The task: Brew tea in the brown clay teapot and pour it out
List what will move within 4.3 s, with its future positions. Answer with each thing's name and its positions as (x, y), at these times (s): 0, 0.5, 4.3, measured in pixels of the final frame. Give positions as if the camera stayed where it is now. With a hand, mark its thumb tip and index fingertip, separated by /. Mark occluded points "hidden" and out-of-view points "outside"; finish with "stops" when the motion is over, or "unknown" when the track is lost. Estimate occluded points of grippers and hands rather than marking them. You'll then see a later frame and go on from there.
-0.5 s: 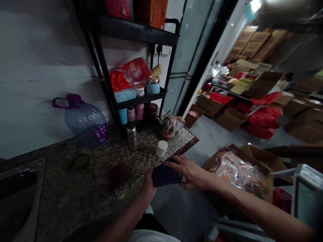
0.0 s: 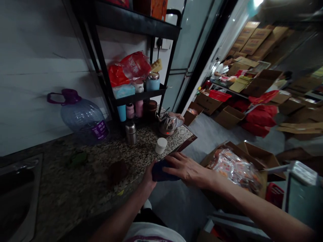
blue steel tumbler: (159, 172) hidden (50, 196)
blue tumbler lid with straw: (173, 169) (186, 153) (70, 174)
right hand: (177, 173)/(163, 171) (184, 165)/(187, 143) (79, 177)/(76, 171)

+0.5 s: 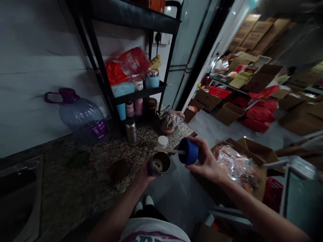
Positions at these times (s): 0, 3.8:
blue tumbler lid with straw: (188, 151) (71, 176)
right hand: (186, 163)/(189, 141) (80, 178)/(76, 172)

